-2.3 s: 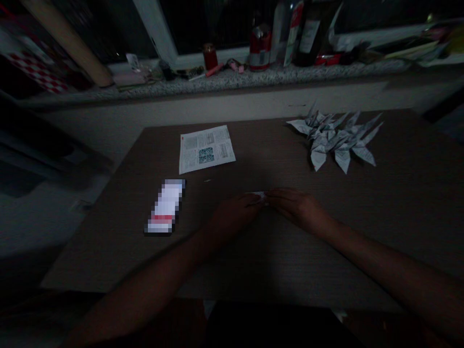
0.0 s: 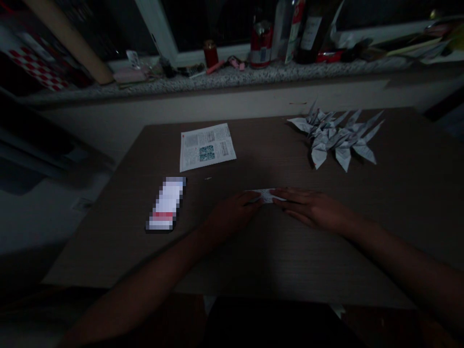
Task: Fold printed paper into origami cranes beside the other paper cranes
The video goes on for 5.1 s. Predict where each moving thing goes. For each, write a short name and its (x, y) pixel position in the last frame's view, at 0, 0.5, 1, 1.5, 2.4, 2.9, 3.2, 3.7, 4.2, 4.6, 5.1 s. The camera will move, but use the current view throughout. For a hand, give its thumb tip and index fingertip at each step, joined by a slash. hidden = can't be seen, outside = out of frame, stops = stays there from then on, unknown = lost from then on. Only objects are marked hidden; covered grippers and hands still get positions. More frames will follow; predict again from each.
left hand: (256, 210)/(263, 203) (239, 212)/(251, 204) (245, 213)/(251, 206) (254, 214)/(261, 200) (257, 205)/(262, 200) (258, 203)/(262, 199) (258, 201)/(261, 198) (258, 200)/(262, 193) (261, 199)/(261, 199) (263, 202)/(262, 200) (260, 197)/(259, 199)
right hand: (288, 210)/(271, 203) (289, 211)/(271, 203) (293, 211)/(275, 204) (280, 210)/(269, 199) (270, 205)/(266, 201) (271, 201)/(268, 199) (270, 200)/(266, 198) (269, 199)/(266, 197) (267, 200)/(266, 198) (268, 202)/(268, 202) (276, 192)/(277, 192)

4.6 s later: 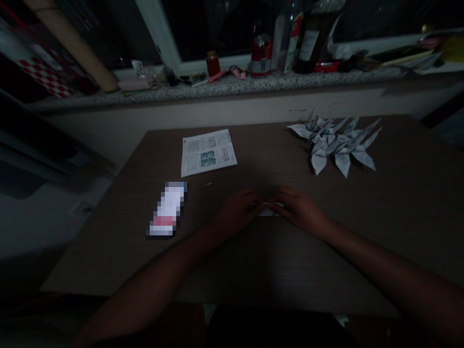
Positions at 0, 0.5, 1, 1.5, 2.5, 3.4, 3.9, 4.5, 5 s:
left hand: (264, 207)/(263, 205) (261, 202)/(260, 205) (265, 206)/(264, 206) (263, 206)/(261, 208) (261, 207)/(259, 207) (252, 206)/(252, 207) (259, 213)/(266, 209) (260, 208)/(261, 204) (261, 207)/(260, 201)
right hand: (269, 207)/(269, 207) (277, 197)/(278, 198) (275, 203)/(275, 202) (285, 203)/(286, 214) (277, 203)/(275, 204) (281, 202)/(279, 202) (278, 204)/(277, 205) (278, 210)/(273, 200) (272, 203)/(271, 202)

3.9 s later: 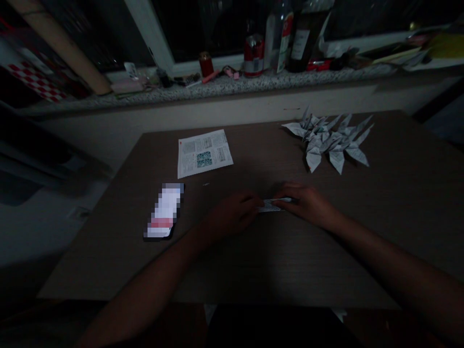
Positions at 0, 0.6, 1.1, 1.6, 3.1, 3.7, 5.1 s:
partly folded printed paper crane: (268, 205) (265, 203) (262, 205) (262, 205) (264, 203) (265, 204) (268, 218)
left hand: (256, 212)/(263, 208) (257, 207)/(257, 203) (258, 206)/(257, 200) (256, 204)/(256, 200) (256, 214)/(262, 209) (257, 213)/(259, 209) (270, 212)/(267, 212)
right hand: (274, 203)/(274, 204) (274, 208)/(269, 199) (269, 202)/(267, 201) (267, 204)/(265, 201) (276, 219)/(264, 210) (279, 211)/(270, 210) (275, 203)/(275, 205)

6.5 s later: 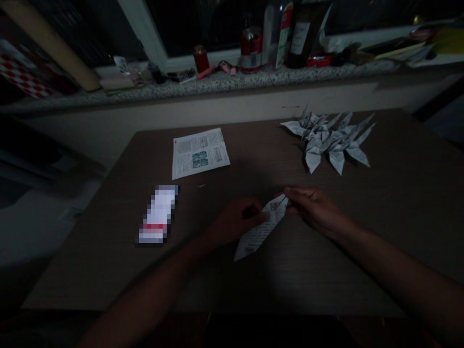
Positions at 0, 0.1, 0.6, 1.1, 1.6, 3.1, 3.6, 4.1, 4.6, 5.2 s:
partly folded printed paper crane: (264, 225) (264, 224) (264, 224) (261, 225) (264, 217) (268, 208) stops
left hand: (269, 217)/(263, 220) (269, 216)/(263, 219) (271, 217)/(266, 217) (271, 213)/(265, 219) (264, 211)/(266, 208) (264, 219)/(265, 196) (263, 218)/(264, 196) (268, 225)/(264, 196) (266, 226)/(265, 196) (258, 213)/(264, 201)
right hand: (283, 190)/(278, 200) (286, 185)/(279, 199) (273, 205)/(276, 208) (282, 192)/(277, 209) (287, 182)/(280, 193) (273, 207)/(264, 188) (271, 216)/(263, 188) (274, 235)/(265, 187) (278, 215)/(264, 195) (277, 209)/(266, 204)

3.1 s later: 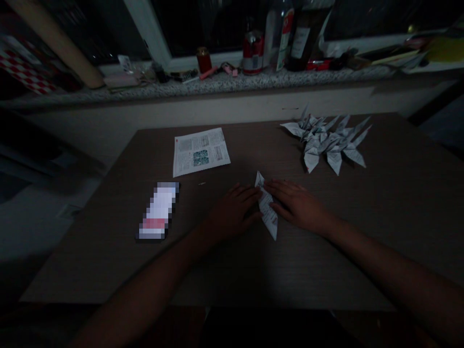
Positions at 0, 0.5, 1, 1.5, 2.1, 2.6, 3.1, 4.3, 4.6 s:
partly folded printed paper crane: (267, 206) (267, 205) (267, 206) (267, 206) (266, 207) (265, 208) (264, 209) (255, 203) (254, 195)
left hand: (263, 216)/(264, 194) (262, 215)/(263, 194) (267, 222)/(263, 194) (264, 223)/(264, 194) (257, 210)/(263, 199) (256, 207)/(261, 204) (258, 205)/(261, 200) (249, 196)/(254, 190) (255, 203)/(253, 193)
right hand: (272, 205)/(263, 187) (269, 214)/(263, 187) (272, 232)/(264, 185) (276, 213)/(263, 193) (276, 206)/(265, 202) (275, 209)/(264, 207) (273, 207)/(266, 204) (268, 208)/(260, 201) (268, 214)/(255, 208)

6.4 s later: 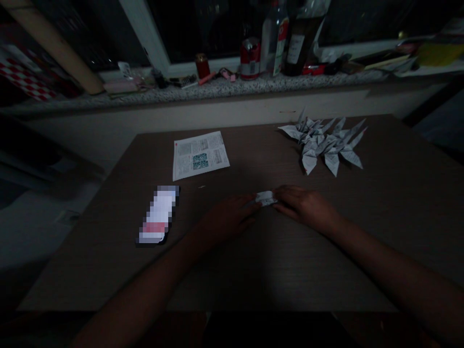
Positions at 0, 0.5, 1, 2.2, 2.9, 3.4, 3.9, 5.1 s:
partly folded printed paper crane: (264, 198) (259, 201) (260, 203) (262, 199) (263, 204) (262, 203) (264, 210) (261, 213)
left hand: (253, 220)/(265, 205) (253, 220)/(264, 206) (254, 221)/(261, 204) (253, 222)/(262, 209) (254, 214)/(258, 205) (255, 209)/(257, 205) (254, 210)/(261, 207) (251, 214)/(256, 208)
right hand: (276, 206)/(269, 199) (262, 227)/(255, 194) (262, 228)/(256, 195) (274, 216)/(269, 187) (272, 213)/(261, 205) (274, 209)/(266, 205) (275, 202)/(265, 199) (272, 213)/(262, 208)

